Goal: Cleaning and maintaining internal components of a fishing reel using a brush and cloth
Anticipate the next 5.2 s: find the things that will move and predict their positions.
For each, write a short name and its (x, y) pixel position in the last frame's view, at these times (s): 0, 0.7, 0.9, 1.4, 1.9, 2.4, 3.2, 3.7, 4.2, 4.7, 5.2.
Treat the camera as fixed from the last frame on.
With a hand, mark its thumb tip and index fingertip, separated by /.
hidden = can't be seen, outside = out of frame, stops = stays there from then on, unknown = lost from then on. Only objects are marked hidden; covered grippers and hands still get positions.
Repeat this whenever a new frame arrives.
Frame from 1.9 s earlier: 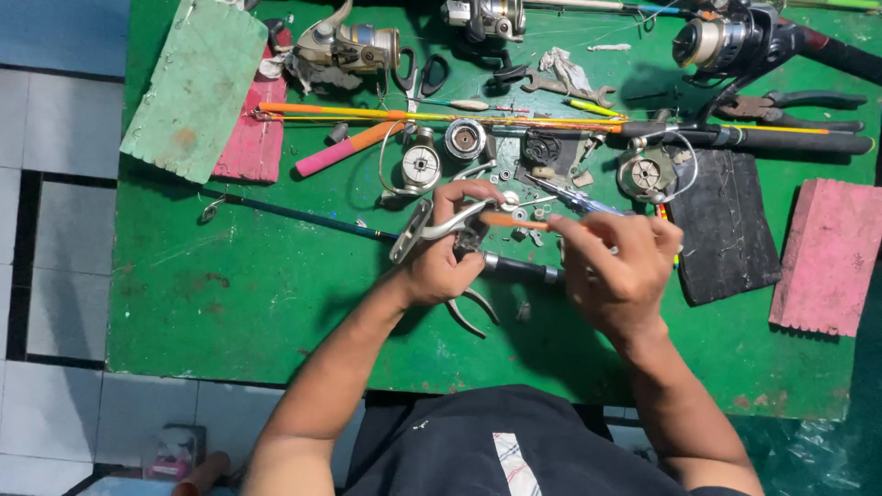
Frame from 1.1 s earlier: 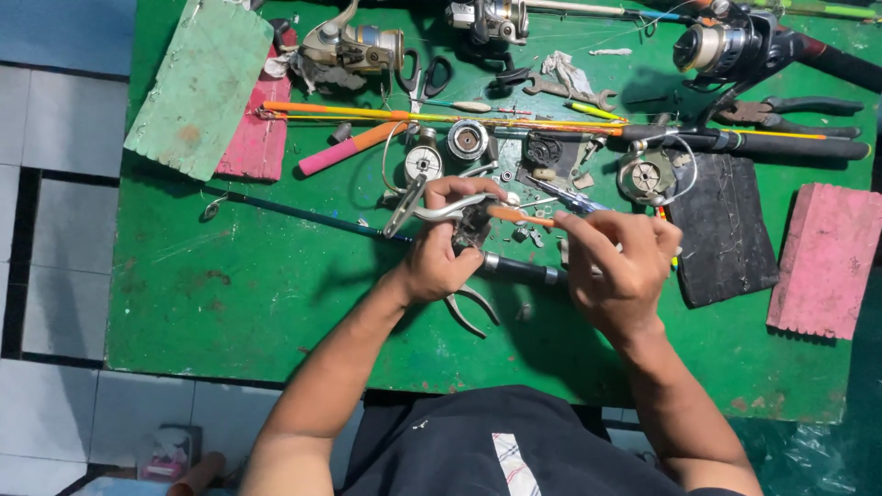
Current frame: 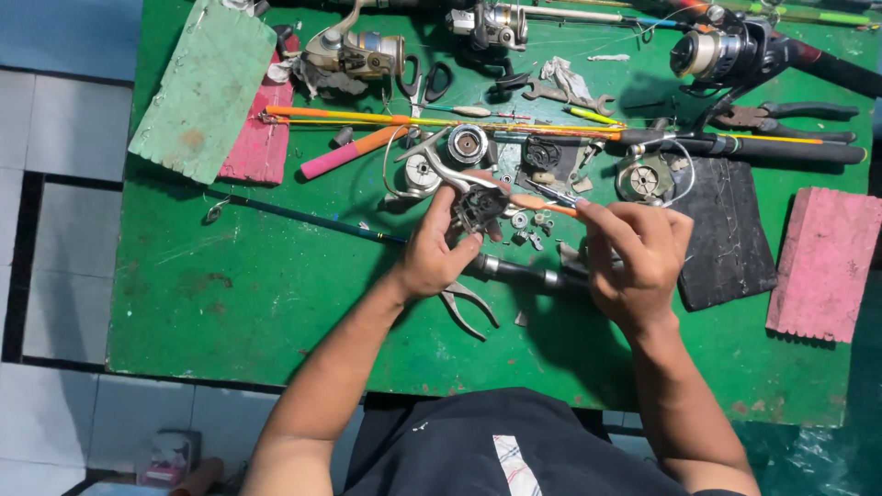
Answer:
orange toothbrush: (565, 211) (543, 227) (548, 219) (536, 227) (524, 230) (527, 222) (567, 196) (524, 221) (526, 220) (571, 191) (533, 208)
left hand: (478, 237)/(484, 180) (483, 236)/(479, 168) (485, 235)/(486, 178) (487, 243)/(477, 179) (480, 233)/(476, 177) (486, 233)/(481, 172) (484, 227)/(473, 171) (486, 227)/(470, 176) (489, 229)/(473, 179) (480, 214)/(457, 164) (486, 229)/(470, 173)
right hand: (594, 217)/(580, 209) (577, 228)/(557, 227) (582, 216)/(566, 220) (560, 232)/(544, 222) (559, 237)/(536, 232) (556, 232)/(540, 224) (599, 220)/(579, 203) (554, 228)/(534, 221) (560, 225)/(538, 224) (606, 209)/(587, 196) (573, 215)/(547, 211)

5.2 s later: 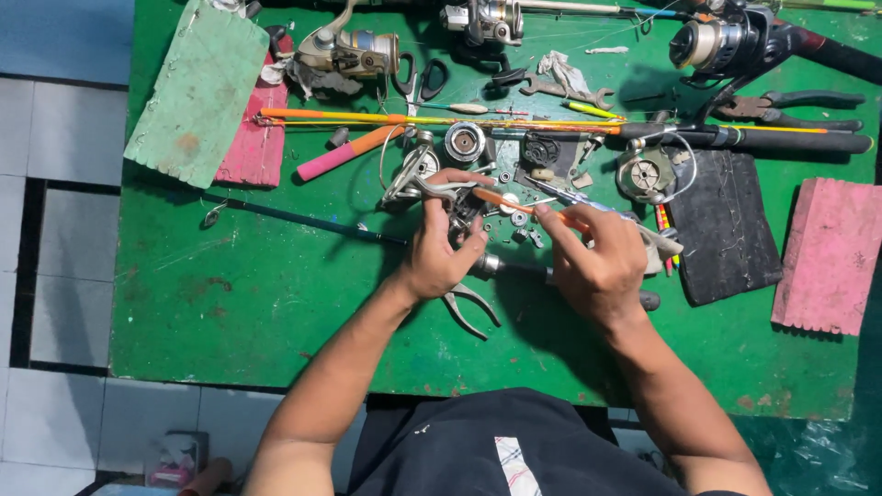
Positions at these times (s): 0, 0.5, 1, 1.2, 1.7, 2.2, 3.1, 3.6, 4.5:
open silver fishing reel body: (458, 203) (456, 205) (460, 207) (459, 210) (450, 208) (445, 206) (439, 219) stops
orange toothbrush: (528, 209) (537, 213) (520, 228) (526, 218) (518, 223) (530, 221) (513, 227) (518, 226) (531, 214)
left hand: (481, 231)/(464, 175) (473, 229)/(456, 181) (478, 241)/(462, 186) (483, 248)/(465, 188) (467, 247)/(461, 188) (464, 235)/(458, 186) (473, 233)/(463, 196) (443, 213)/(461, 194) (450, 204)/(476, 187)
right hand: (568, 216)/(541, 211) (570, 234)/(548, 215) (549, 248)/(534, 231) (559, 235)/(538, 221) (554, 246)/(530, 230) (559, 237)/(540, 227) (544, 235)/(528, 232) (546, 237)/(528, 232) (556, 225)/(542, 215)

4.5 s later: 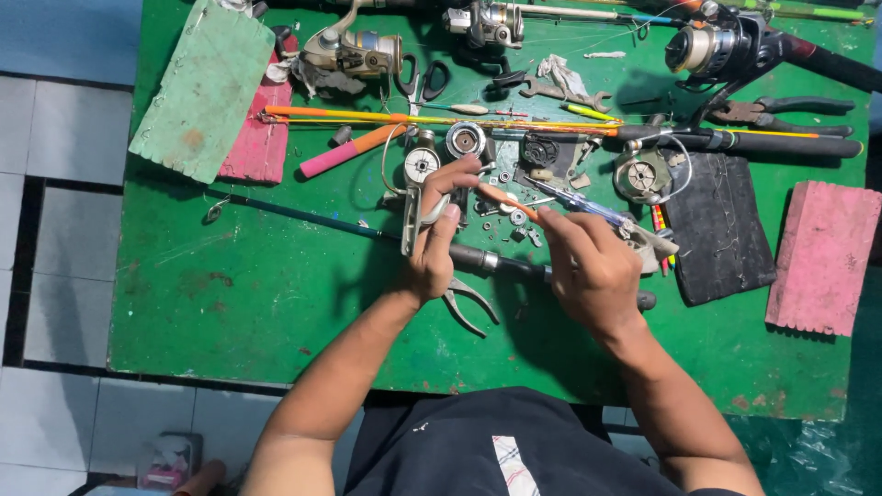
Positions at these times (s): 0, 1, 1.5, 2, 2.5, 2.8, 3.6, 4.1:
open silver fishing reel body: (438, 211) (439, 210) (440, 212) (437, 217) (439, 223) (480, 149) (461, 119) (466, 107)
orange toothbrush: (529, 212) (521, 223) (521, 217) (508, 235) (514, 223) (586, 124) (583, 133) (581, 144)
left hand: (449, 202)/(475, 185) (437, 210)/(466, 187) (447, 209)/(473, 189) (445, 211)/(474, 197) (454, 217)/(483, 199) (452, 130)/(507, 113) (426, 97)/(472, 92) (486, 147)/(470, 75)
right hand: (553, 224)/(540, 213) (543, 240)/(528, 227) (548, 218)/(536, 222) (531, 245)/(521, 242) (527, 236)/(512, 222) (595, 148)/(599, 108) (607, 149)/(605, 132) (597, 149)/(600, 141)

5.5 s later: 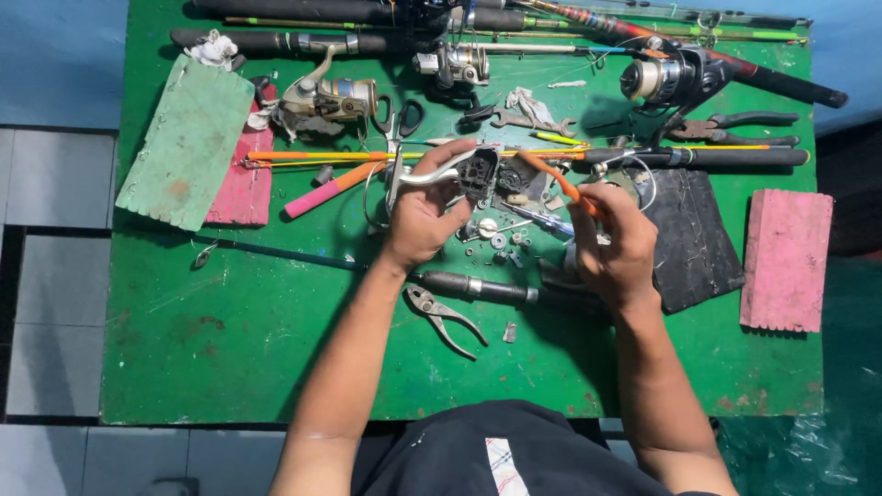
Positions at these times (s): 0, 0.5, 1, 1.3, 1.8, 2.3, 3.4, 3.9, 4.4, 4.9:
open silver fishing reel body: (463, 172) (463, 192) (465, 197) (468, 195) (466, 196) (470, 190) (472, 204) stops
orange toothbrush: (566, 186) (542, 191) (539, 203) (545, 191) (536, 193) (570, 191) (543, 210) (552, 201) (548, 210) (544, 204)
left hand: (480, 200)/(472, 140) (482, 209)/(477, 144) (493, 218)/(493, 153) (498, 216)/(496, 152) (499, 214)/(495, 147) (486, 208)/(489, 147) (488, 219)/(492, 160) stops
right hand: (573, 202)/(577, 187) (560, 204)/(551, 193) (556, 213)/(551, 201) (566, 200)/(555, 191) (558, 206)/(547, 197) (583, 197)/(577, 185) (552, 212)/(552, 203) (564, 199)/(562, 196) (558, 208)/(558, 201) (561, 200)/(557, 195)

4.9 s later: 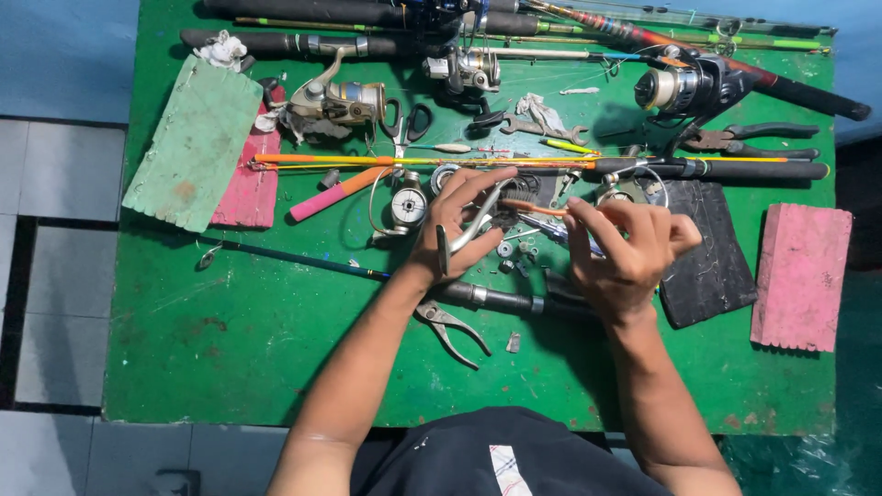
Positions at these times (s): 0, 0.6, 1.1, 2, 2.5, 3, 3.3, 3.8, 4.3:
left hand: (497, 228)/(507, 170) (499, 231)/(506, 170) (502, 228)/(506, 171) (508, 237)/(511, 177) (516, 244)/(519, 180) (515, 243)/(514, 176) (514, 241)/(514, 177) (501, 224)/(500, 166) (503, 231)/(503, 174)

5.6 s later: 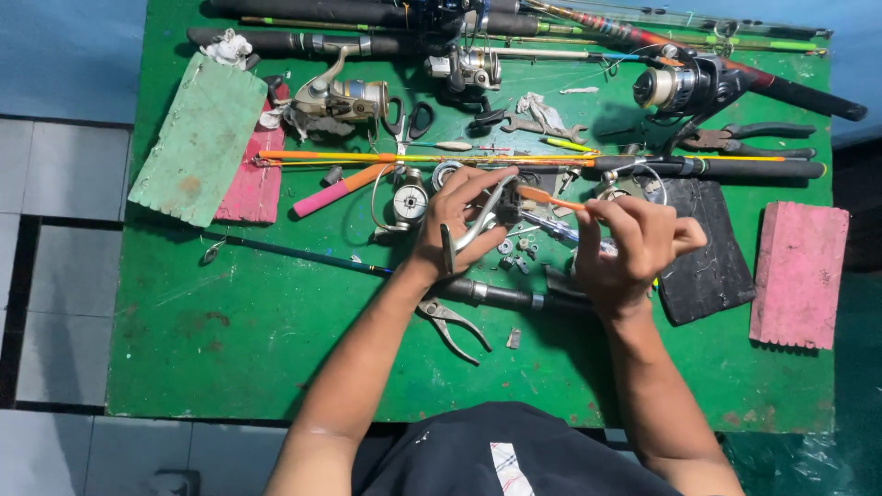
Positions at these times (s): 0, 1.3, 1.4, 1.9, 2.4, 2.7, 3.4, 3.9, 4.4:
orange toothbrush: (573, 207) (565, 204) (573, 203) (559, 210) (561, 208) (551, 213) (572, 207) (559, 208) (557, 203)
right hand: (583, 208)/(588, 200) (580, 199)/(579, 201) (578, 204)/(587, 198) (584, 201)/(573, 208) (578, 202)/(572, 203) (573, 203)/(563, 212) (584, 202)/(586, 201) (589, 201)/(573, 205) (579, 201)/(568, 202)

